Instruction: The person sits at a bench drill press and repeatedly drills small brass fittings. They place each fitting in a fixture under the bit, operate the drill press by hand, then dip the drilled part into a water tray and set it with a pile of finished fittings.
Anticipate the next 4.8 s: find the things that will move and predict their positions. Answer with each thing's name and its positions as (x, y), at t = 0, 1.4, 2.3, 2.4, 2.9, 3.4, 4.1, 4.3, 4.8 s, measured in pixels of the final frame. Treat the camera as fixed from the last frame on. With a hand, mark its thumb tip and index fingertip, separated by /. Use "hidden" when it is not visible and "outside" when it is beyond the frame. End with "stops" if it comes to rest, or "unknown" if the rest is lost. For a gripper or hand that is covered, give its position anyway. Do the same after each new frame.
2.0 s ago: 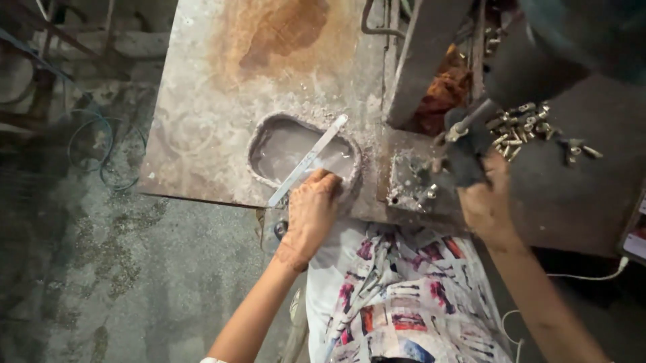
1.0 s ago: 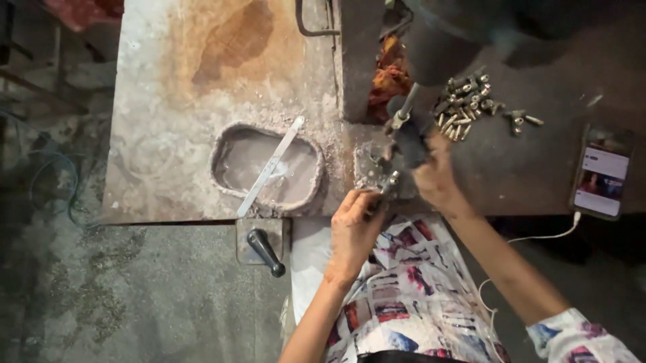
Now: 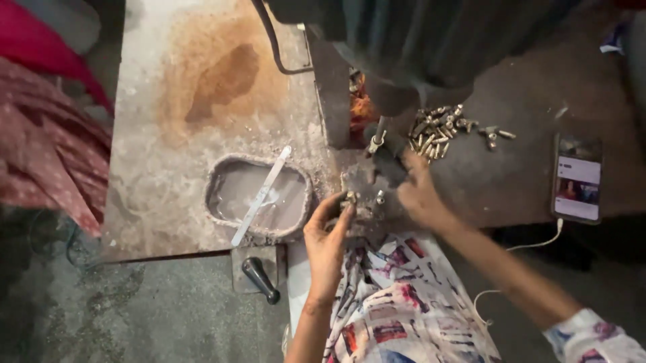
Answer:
black handheld clamp: (389, 161) (402, 157) (447, 171) (391, 199) (402, 168) (389, 164) (377, 170) (385, 156) (399, 142)
small brass fitting: (376, 142) (390, 145) hidden hidden hidden hidden hidden hidden hidden
small brass fitting: (380, 198) (380, 198) (380, 198) (382, 190) (398, 145) (380, 142) (367, 152) (369, 151) (379, 140)
left hand: (353, 209)/(348, 194) (376, 170)/(367, 149) (358, 210)/(356, 194) (360, 215)/(358, 199) (391, 168)/(383, 139) (376, 166)/(370, 144) (465, 185)/(469, 174) (422, 235)/(424, 228) (382, 214)/(388, 185)
right hand: (400, 181)/(377, 148) (388, 171)/(383, 147) (462, 186)/(452, 154) (416, 215)/(398, 207) (400, 179)/(398, 153) (393, 177)/(386, 159) (393, 187)/(383, 161) (394, 174)/(386, 153) (407, 149)/(392, 135)

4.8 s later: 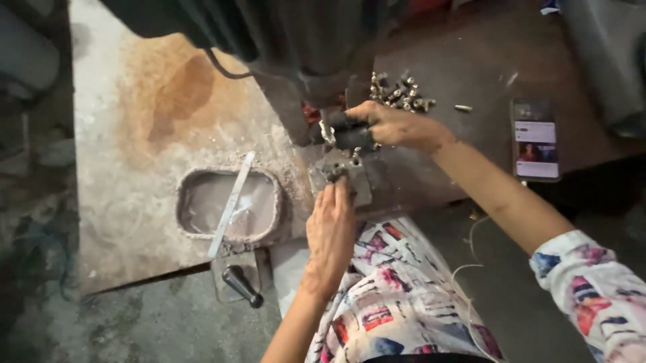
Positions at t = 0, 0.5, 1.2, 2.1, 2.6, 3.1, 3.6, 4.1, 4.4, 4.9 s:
black handheld clamp: (349, 131) (347, 133) (343, 131) (356, 138) (348, 155) (336, 159) (344, 153) (347, 149) (345, 150) (338, 152)
small brass fitting: (327, 132) (327, 134) (321, 131) (329, 132) (325, 139) (308, 146) (322, 139) (326, 131) (325, 137) (317, 136)
left hand: (343, 204)/(344, 175) (370, 178)/(378, 160) (358, 188)/(352, 163) (395, 208)/(392, 188) (259, 214)/(260, 205) (262, 204)/(260, 194) (323, 225)/(317, 216) (324, 205)/(320, 192) (324, 186)/(325, 166) (310, 215)/(299, 201)
right hand: (357, 137)/(342, 125) (344, 141)/(328, 136) (338, 141)/(325, 138) (364, 148)/(352, 122) (350, 154)/(335, 147) (334, 172)/(320, 143) (338, 158)/(325, 139) (341, 156)/(326, 133) (350, 161)/(329, 141) (343, 166)/(319, 134)

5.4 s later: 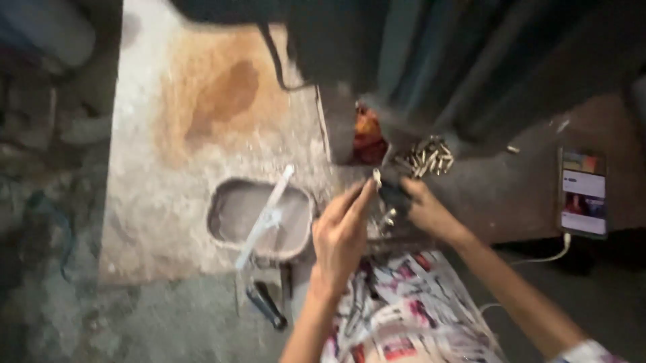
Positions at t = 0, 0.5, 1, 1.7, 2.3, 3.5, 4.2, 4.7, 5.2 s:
black handheld clamp: (394, 192) (522, 103) (384, 197) (386, 168) (373, 168) (385, 145) (392, 145) (403, 166) (399, 170)
small brass fitting: (390, 216) (390, 216) (367, 197) (364, 157) (365, 153) (367, 144) (373, 143) (387, 148) (380, 153)
small brass fitting: hidden hidden hidden hidden (473, 165) (375, 207) stops
left hand: (367, 193)/(377, 169) (356, 211)/(353, 191) (364, 216)/(361, 197) (415, 233)/(419, 205) (463, 177)/(467, 155) (413, 178)/(411, 171) (443, 211)/(448, 191) (297, 211)/(298, 202) (296, 199)/(293, 190)
right hand: (396, 189)/(387, 174) (536, 141)/(518, 116) (403, 209)/(385, 190) (403, 176)/(399, 166) (393, 188)/(386, 159) (389, 155)/(376, 137) (392, 159)/(376, 136) (392, 172)/(385, 153) (388, 175)/(380, 155)

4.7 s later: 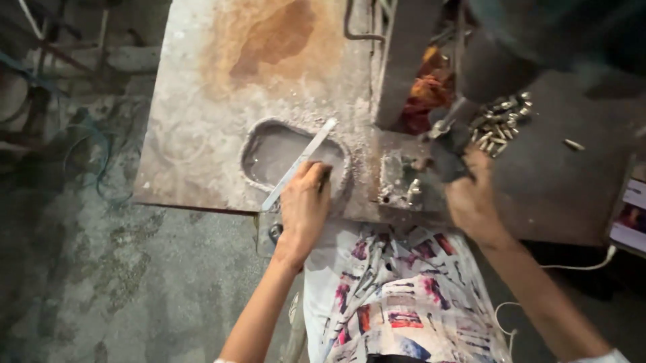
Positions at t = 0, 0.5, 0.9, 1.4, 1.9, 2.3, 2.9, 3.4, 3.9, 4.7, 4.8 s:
black handheld clamp: (449, 153) (445, 155) (440, 161) (440, 154) (439, 147) (437, 154) (429, 172) (590, 116) (416, 185) (414, 164) (415, 161)
small brass fitting: (439, 129) (436, 133) (432, 136) (430, 130) (429, 124) (427, 133) (414, 151) hidden hidden hidden hidden
small brass fitting: (414, 188) (414, 188) (414, 188) (414, 188) (414, 188) (414, 188) (414, 188) (414, 188) (405, 176) (410, 149) (410, 146)
left hand: (327, 178)/(330, 169) (328, 166)/(326, 157) (361, 205)/(361, 193) (399, 217)/(397, 206) (398, 175)/(408, 156) (382, 194)/(375, 173) (403, 173)/(425, 146) (387, 183)/(388, 163) (406, 197)/(402, 173) (459, 170)/(456, 149) (494, 142)/(511, 114)
right hand: (436, 157)/(432, 136) (432, 159)/(429, 136) (442, 161)/(429, 134) (429, 153)/(426, 129) (432, 161)/(429, 128) (431, 160)/(423, 129) (425, 175)/(420, 151) (586, 154)/(570, 123) (427, 196)/(417, 171) (430, 180)/(431, 151) (427, 182)/(431, 148)

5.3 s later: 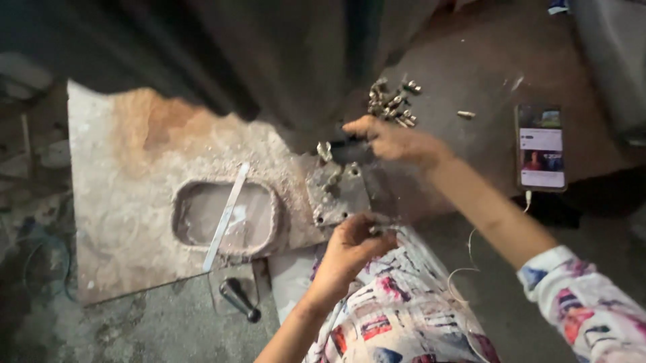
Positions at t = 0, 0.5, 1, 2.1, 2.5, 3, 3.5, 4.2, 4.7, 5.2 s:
black handheld clamp: (348, 149) (346, 141) (338, 151) (339, 177) (347, 169) (347, 166) (344, 166) (347, 171) (344, 181) (361, 175)
small brass fitting: (324, 151) (324, 149) (314, 160) (293, 171) (310, 162) (315, 157) (315, 159) (318, 159) (307, 168) (334, 169)
small brass fitting: (376, 231) (356, 216) (337, 201) stops
left hand: (387, 237)/(388, 224) (336, 215)/(330, 183) (390, 183)/(388, 172) (252, 215)/(253, 207) (325, 237)/(323, 230) (342, 222)/(336, 208) (342, 212)/(341, 184) (315, 220)/(307, 203) (305, 224)/(295, 204) (310, 205)/(312, 184)
right hand: (361, 152)/(345, 134) (343, 153)/(328, 152) (351, 163)/(329, 147) (337, 180)/(321, 161) (340, 173)/(326, 153) (341, 169)/(327, 148) (348, 175)/(332, 152) (350, 180)/(329, 161) (337, 183)/(324, 168) (370, 193)/(361, 178)

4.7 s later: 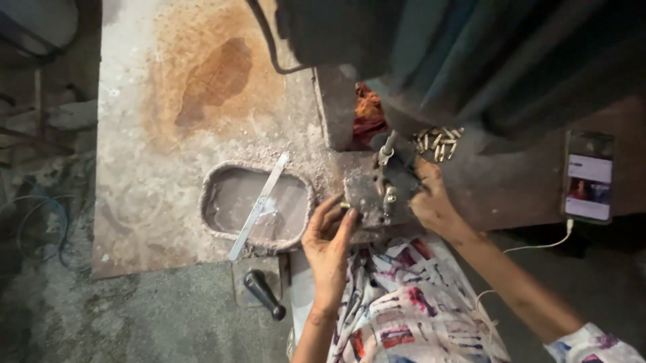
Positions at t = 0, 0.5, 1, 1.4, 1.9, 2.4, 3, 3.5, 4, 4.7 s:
black handheld clamp: (400, 173) (398, 169) (501, 105) (404, 182) (395, 158) (380, 173) (377, 152) (388, 141) (391, 133) (401, 164)
small brass fitting: (390, 197) (390, 197) (390, 197) (391, 173) (390, 141) (377, 140) (366, 139) (372, 142) (374, 127) (383, 149)
left hand: (353, 213)/(342, 191) (358, 194)/(365, 172) (357, 202)/(351, 182) (394, 198)/(386, 172) (390, 164)/(384, 137) (441, 170)/(446, 151) (450, 185)/(453, 169) (382, 210)/(390, 188) (433, 182)/(438, 166) (291, 195)/(291, 185)
right hand: (391, 174)/(381, 157) (406, 188)/(398, 172) (498, 125)/(476, 118) (403, 192)/(390, 174) (394, 169)/(385, 151) (400, 170)/(391, 152) (397, 166)/(386, 138) (403, 144)/(388, 121) (403, 145)/(387, 120) (392, 169)/(383, 144)

